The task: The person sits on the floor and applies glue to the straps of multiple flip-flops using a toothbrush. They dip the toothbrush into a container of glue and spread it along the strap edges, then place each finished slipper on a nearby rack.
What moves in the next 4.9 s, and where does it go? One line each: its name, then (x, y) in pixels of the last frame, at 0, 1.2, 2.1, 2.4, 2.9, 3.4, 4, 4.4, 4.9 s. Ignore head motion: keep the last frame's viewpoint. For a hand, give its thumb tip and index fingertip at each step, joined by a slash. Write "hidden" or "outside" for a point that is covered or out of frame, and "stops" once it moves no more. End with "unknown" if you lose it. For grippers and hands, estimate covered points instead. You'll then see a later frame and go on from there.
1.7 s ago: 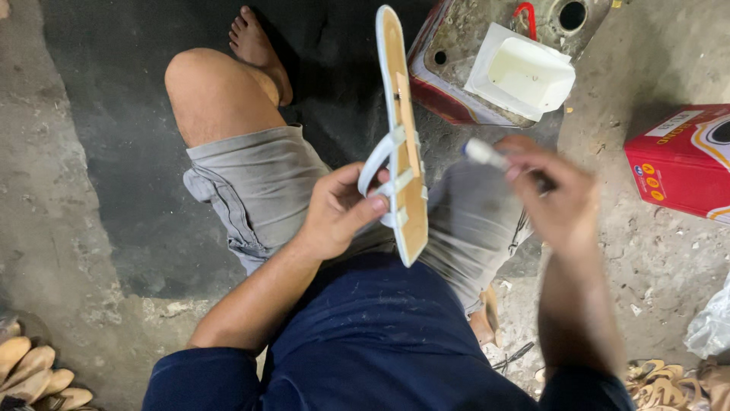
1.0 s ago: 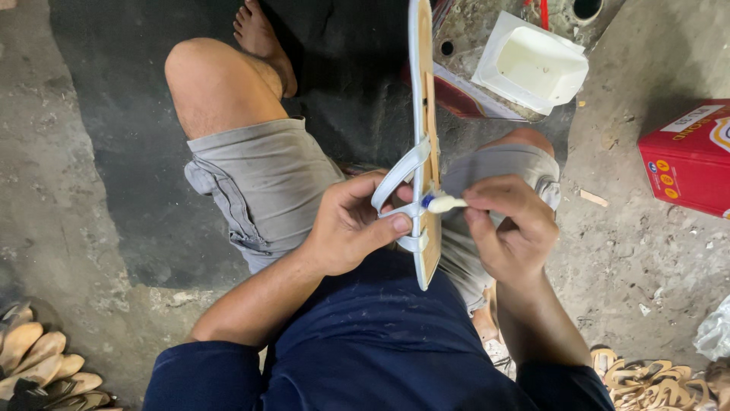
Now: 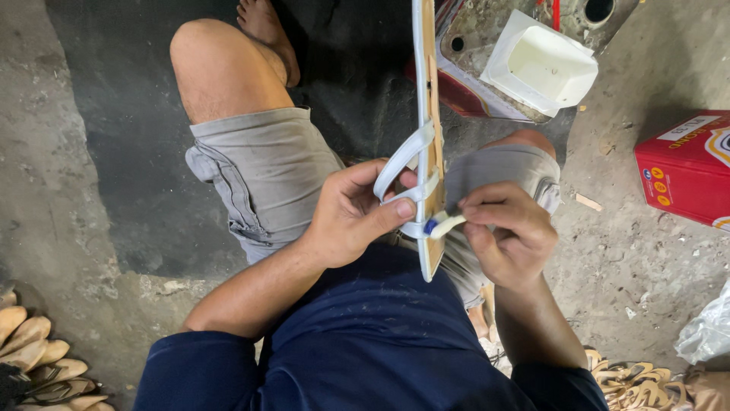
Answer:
blue and white toothbrush: (469, 217) (463, 37) outside outside (422, 16) (431, 22) (480, 30) (624, 164) (499, 197)
pale blue strappy sandal: (425, 143) (302, 106) outside outside hidden hidden hidden hidden hidden
pale blue strappy sandal: hidden hidden hidden hidden hidden hidden outside (556, 71) (442, 153)
left hand: (407, 208)/(414, 184) (355, 196)/(349, 163) outside outside unknown
right hand: (468, 221)/(471, 212) (446, 110)/(417, 78) outside outside (388, 50)/(402, 41) (395, 44)/(412, 41) (418, 70)/(436, 54) (542, 220)/(552, 169) (446, 241)/(480, 214)

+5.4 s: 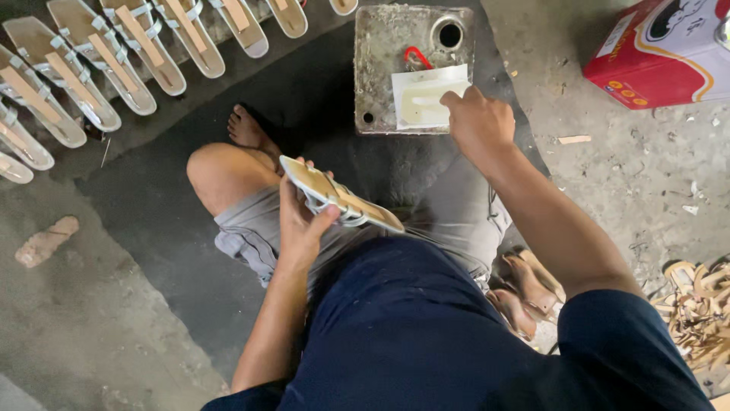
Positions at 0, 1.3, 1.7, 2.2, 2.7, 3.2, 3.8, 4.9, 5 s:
blue and white toothbrush: (459, 104) (397, 205) (401, 212) (408, 208) (404, 214) (407, 210) (420, 217) (414, 180) (396, 194)
pale blue strappy sandal: (338, 199) (353, 173) (359, 179) (371, 202) (361, 214) (374, 225) (373, 244) (358, 225) (360, 225)
left hand: (338, 207)/(302, 160) (373, 214)/(348, 206) (374, 218)/(345, 208) (384, 248)/(343, 194) (380, 266)/(330, 186) (372, 276)/(344, 172) (358, 276)/(346, 168) (321, 197)/(328, 154) (327, 202)/(332, 155)
right hand: (455, 112)/(446, 102) (402, 209)/(398, 197) (401, 215)/(399, 205) (408, 212)/(407, 206) (405, 212)/(403, 210) (405, 209)/(401, 205) (421, 218)/(416, 214) (416, 185)/(411, 174) (396, 197)/(393, 188)

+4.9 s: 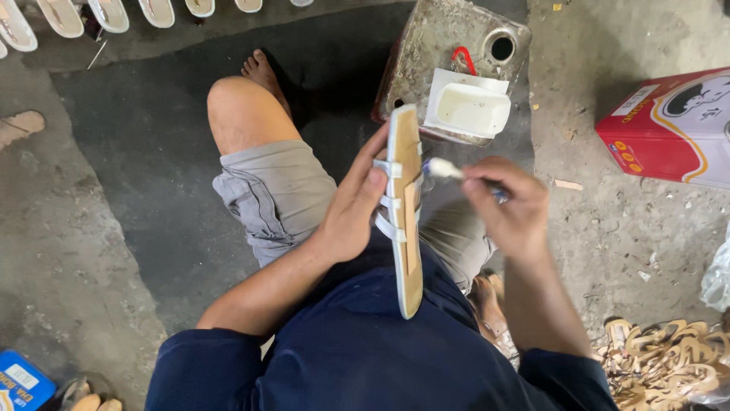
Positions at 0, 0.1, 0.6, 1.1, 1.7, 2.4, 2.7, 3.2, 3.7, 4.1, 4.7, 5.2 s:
blue and white toothbrush: (468, 177) (449, 188) (451, 184) (451, 195) (450, 202) (490, 162) (501, 110) (468, 184) (448, 208) (453, 211) (449, 228) (451, 233)
pale blue strappy sandal: (404, 210) (409, 211) (406, 219) (406, 217) (404, 216) (399, 231) (393, 226) (407, 211) (409, 216) (410, 226) (412, 233) (410, 219)
left hand: (377, 172)/(387, 128) (386, 179)/(393, 130) (390, 185)/(395, 133) (389, 184)/(394, 130) (387, 189)/(394, 134) (354, 197)/(401, 170) (365, 185)/(403, 166) (384, 192)/(390, 145) (385, 194)/(390, 146) (394, 208)/(399, 156) (399, 257)/(399, 165) (399, 257)/(392, 159)
right hand: (467, 183)/(467, 171) (447, 190)/(449, 181) (457, 182)/(457, 178) (453, 193)/(454, 191) (445, 205)/(450, 201) (489, 164)/(492, 161) (485, 109)/(483, 104) (466, 186)/(464, 175) (447, 207)/(447, 201) (457, 209)/(457, 202) (447, 230)/(450, 227) (450, 230)/(452, 225)

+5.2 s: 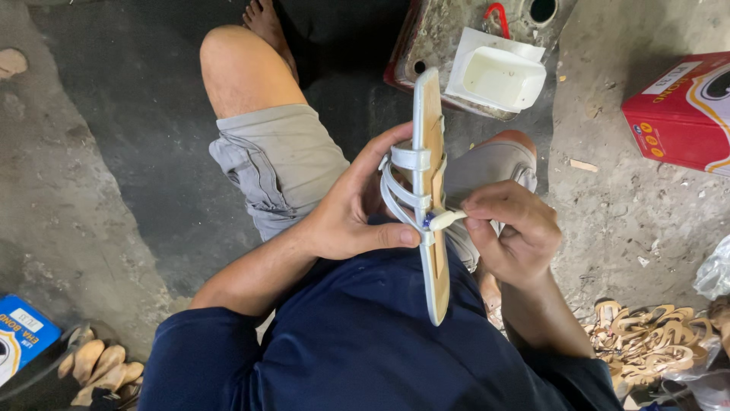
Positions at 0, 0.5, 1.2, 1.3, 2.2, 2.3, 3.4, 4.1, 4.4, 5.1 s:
blue and white toothbrush: (470, 213) (473, 221) (478, 211) (473, 222) (529, 88) (530, 75) (459, 212) (520, 243) (560, 193) (564, 96)
pale blue strappy sandal: (429, 198) (420, 185) (428, 198) (426, 194) (391, 161) (389, 154) (406, 148) (449, 139) (454, 130) (388, 117)
left hand: (414, 239)/(412, 125) (410, 211)/(388, 109) (413, 225)/(404, 120) (411, 222)/(398, 115) (364, 145)/(375, 104) (364, 146)/(365, 96) (387, 149)/(381, 79) (395, 126)/(379, 78) (429, 158)/(417, 93) (401, 143)/(368, 84)
right hand: (469, 210)/(472, 205) (474, 219)/(477, 213) (482, 209)/(485, 204) (474, 223)/(477, 217) (510, 80)/(509, 76) (510, 76)/(509, 71) (459, 212)/(459, 207) (480, 201)/(504, 197) (506, 171)/(526, 164) (544, 95)/(541, 87)

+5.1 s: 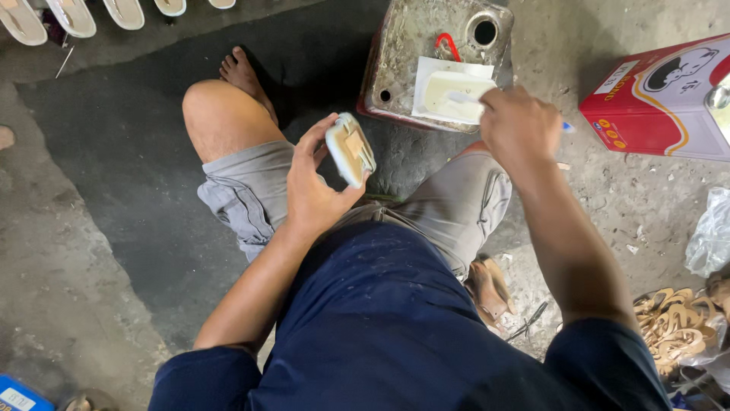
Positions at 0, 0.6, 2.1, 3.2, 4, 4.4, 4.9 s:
blue and white toothbrush: (508, 111) (413, 194) (450, 129) (435, 185) (430, 198) (420, 218) (419, 220)
pale blue strappy sandal: (351, 151) (378, 180) (390, 189) (381, 196) (379, 183) stops
left hand: (368, 171)/(328, 125) (380, 189)/(361, 185) (378, 226)/(389, 146) (367, 227)/(378, 136) (364, 203)/(368, 128) (366, 209)/(363, 133) (369, 208)/(367, 137)
right hand: (491, 112)/(487, 106) (413, 201)/(410, 188) (446, 135)/(452, 118) (429, 185)/(432, 181) (431, 197)/(430, 191) (421, 219)/(420, 213) (421, 220)/(417, 213)

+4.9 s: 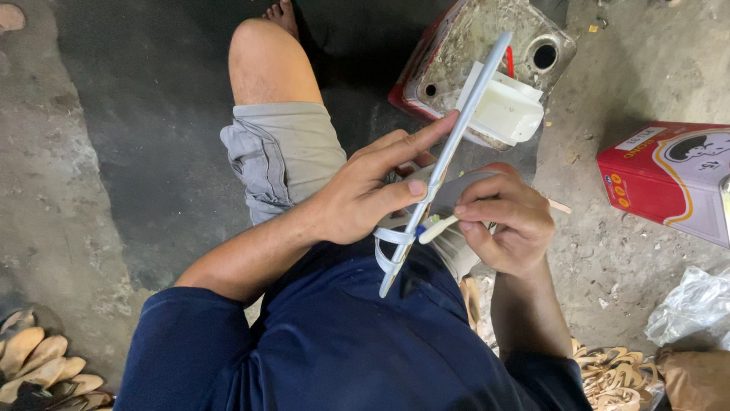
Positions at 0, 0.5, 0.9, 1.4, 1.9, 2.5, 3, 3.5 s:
blue and white toothbrush: (461, 216) (531, 139) (543, 129) (477, 195) (480, 188) (472, 199) (469, 214) (471, 201)
pale blue strappy sandal: (440, 171) (412, 147) (403, 131) (441, 119) (450, 128) stops
left hand: (425, 188)/(445, 117) (389, 143)/(402, 118) (369, 137)/(392, 134) (414, 189)/(423, 159) (421, 199)/(429, 166) (421, 197)/(431, 166) (422, 198)/(433, 170) (414, 190)/(428, 161)
right hand: (460, 217)/(463, 209) (527, 138)/(534, 129) (523, 124)/(523, 118) (471, 196)/(475, 185) (477, 193)/(482, 189) (471, 199)/(476, 196) (469, 215)/(473, 207) (470, 201)/(470, 195)

